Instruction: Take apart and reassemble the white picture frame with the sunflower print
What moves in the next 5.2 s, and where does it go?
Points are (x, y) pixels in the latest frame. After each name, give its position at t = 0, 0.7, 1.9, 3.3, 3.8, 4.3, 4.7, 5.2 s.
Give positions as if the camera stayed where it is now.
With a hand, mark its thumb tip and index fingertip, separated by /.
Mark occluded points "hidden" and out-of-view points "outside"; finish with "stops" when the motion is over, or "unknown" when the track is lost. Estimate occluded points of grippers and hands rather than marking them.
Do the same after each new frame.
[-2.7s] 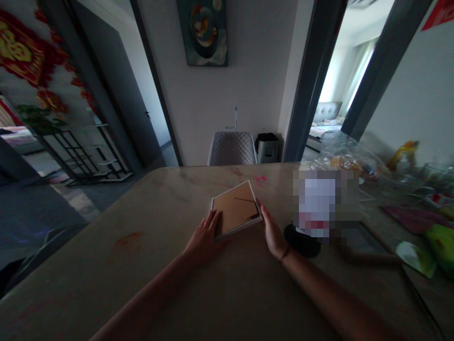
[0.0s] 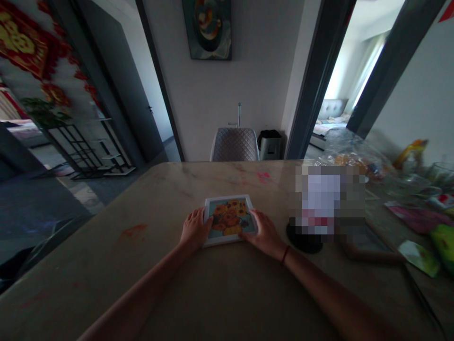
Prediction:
white picture frame: (229, 220) (231, 217) (225, 206) (227, 205) (230, 204) (231, 209) (231, 203) (232, 201)
sunflower print: (230, 218) (230, 215) (225, 205) (227, 204) (230, 204) (231, 208) (231, 203) (232, 200)
left hand: (210, 217)/(208, 209) (225, 226)/(223, 213) (214, 211)/(210, 202) (193, 205)/(197, 223) (211, 216)/(209, 213) (209, 219)/(209, 210) (210, 217)/(204, 204) (211, 215)/(206, 203)
right hand: (240, 235)/(248, 211) (241, 240)/(245, 214) (249, 222)/(248, 213) (264, 207)/(264, 226) (251, 218)/(254, 214) (251, 218)/(252, 215) (252, 218)/(252, 212) (254, 216)/(255, 208)

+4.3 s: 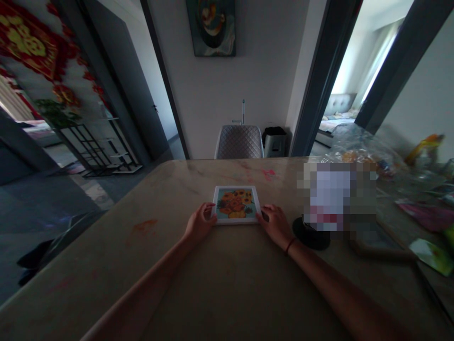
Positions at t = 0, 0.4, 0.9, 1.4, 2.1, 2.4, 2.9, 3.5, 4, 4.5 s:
white picture frame: (236, 205) (237, 199) (238, 198) (242, 200) (244, 201) (236, 201) (241, 208) (261, 219) (242, 206) (231, 213)
brown backing board: hidden hidden hidden hidden hidden hidden hidden hidden (243, 210) (231, 213)
sunflower print: (236, 204) (237, 199) (238, 197) (242, 200) (244, 201) (237, 201) (242, 206) (257, 218) hidden hidden
left hand: (216, 215)/(215, 206) (216, 213)/(210, 200) (217, 211)/(212, 199) (218, 215)/(221, 211) (240, 230)/(240, 208) (229, 224)/(243, 211) (231, 230)/(246, 223) (235, 241)/(238, 231) (224, 221)/(221, 213) (199, 199)/(209, 201)
right hand: (257, 214)/(257, 211) (257, 214)/(257, 208) (260, 212)/(260, 205) (263, 214)/(263, 209) (264, 210)/(262, 207) (261, 214)/(257, 206) (273, 204)/(256, 206) (263, 216)/(256, 208) (260, 214)/(261, 206) (262, 209)/(258, 205)

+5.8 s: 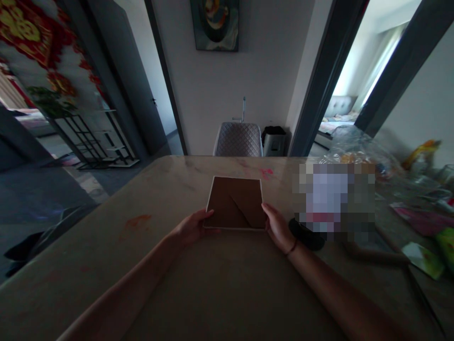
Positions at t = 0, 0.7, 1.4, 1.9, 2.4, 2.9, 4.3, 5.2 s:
white picture frame: (236, 204) (238, 199) (236, 211) (240, 214) (242, 213) (240, 212) stops
brown backing board: (236, 203) (238, 199) (236, 211) (239, 213) (242, 211) (240, 211) (238, 211) (240, 206)
left hand: (214, 212)/(219, 207) (215, 210)/(219, 201) (217, 209)/(223, 210) (218, 222)/(219, 213) (220, 223)/(222, 216) (223, 239)/(220, 221) (221, 228)/(218, 224) (220, 225)/(224, 208)
right hand: (262, 205)/(258, 203) (267, 202)/(262, 197) (247, 216)/(252, 205) (253, 217)/(255, 205) (239, 235)/(236, 223) (237, 235)/(237, 223) (254, 212)/(250, 206) (250, 216)/(252, 204)

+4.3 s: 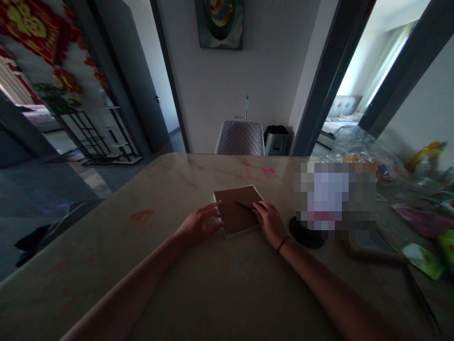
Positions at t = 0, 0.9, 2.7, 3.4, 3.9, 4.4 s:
brown backing board: (239, 208) (241, 204) (235, 204) (234, 203) (221, 201) (209, 201)
left hand: (222, 224)/(220, 220) (221, 221)/(226, 205) (216, 205)/(212, 214) (215, 203)/(211, 211) (204, 196)/(201, 204) (192, 196)/(190, 200)
right hand: (254, 210)/(251, 203) (251, 213)/(253, 202) (267, 211)/(259, 203) (263, 208)/(267, 194) (268, 202)/(263, 200) (267, 202)/(263, 201)

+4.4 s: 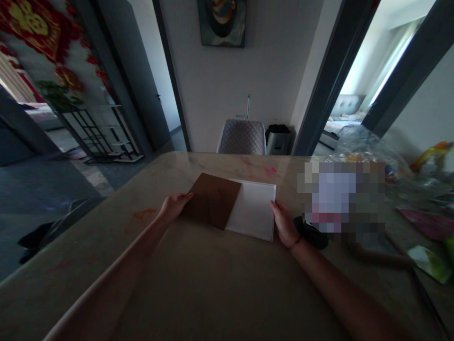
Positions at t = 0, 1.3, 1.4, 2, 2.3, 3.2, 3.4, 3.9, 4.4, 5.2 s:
white picture frame: (248, 208) (245, 216) (245, 215) (245, 216) (245, 215) (244, 216) (239, 219) stops
brown backing board: (211, 200) (181, 208) stops
sunflower print: (249, 208) (245, 216) (245, 215) (245, 216) (245, 215) (244, 216) (239, 218) stops
left hand: (194, 195)/(192, 199) (166, 200)/(156, 208) (164, 201)/(154, 209) (162, 200)/(153, 208) unknown
right hand: (270, 202)/(265, 201) (268, 202)/(263, 204) (267, 202)/(262, 204) (267, 203)/(263, 205) (268, 203)/(263, 206) (266, 203)/(261, 204) (265, 205)/(265, 197) (245, 220)/(259, 203) (245, 222)/(255, 203) (248, 219)/(247, 206)

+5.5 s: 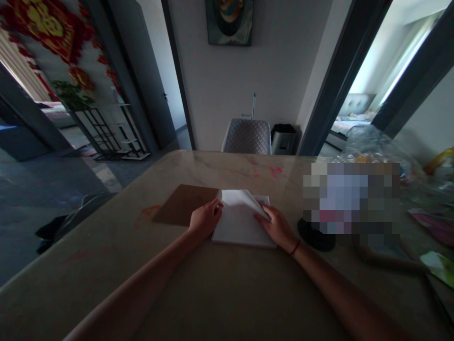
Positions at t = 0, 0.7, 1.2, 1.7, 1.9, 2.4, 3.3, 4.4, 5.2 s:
white picture frame: (245, 220) (246, 220) (246, 220) (247, 219) (248, 219) (252, 206) (245, 201) stops
sunflower print: (243, 215) (246, 207) (245, 202) (239, 199) (235, 198) (231, 196) (233, 198) (240, 199) (253, 188)
left hand: (221, 209)/(222, 208) (227, 209)/(224, 209) (226, 203)/(222, 208) (221, 200)/(217, 206) (219, 198)/(216, 202) (215, 194)/(214, 198) (219, 197)/(217, 201) (232, 198)/(242, 200) (232, 203)/(228, 207)
right hand: (256, 215)/(254, 203) (263, 208)/(261, 205) (265, 207)/(266, 196) (273, 218)/(270, 203) (273, 213)/(270, 205) (278, 205)/(276, 204) (252, 224)/(252, 212) (264, 214)/(255, 199) (267, 204)/(263, 200)

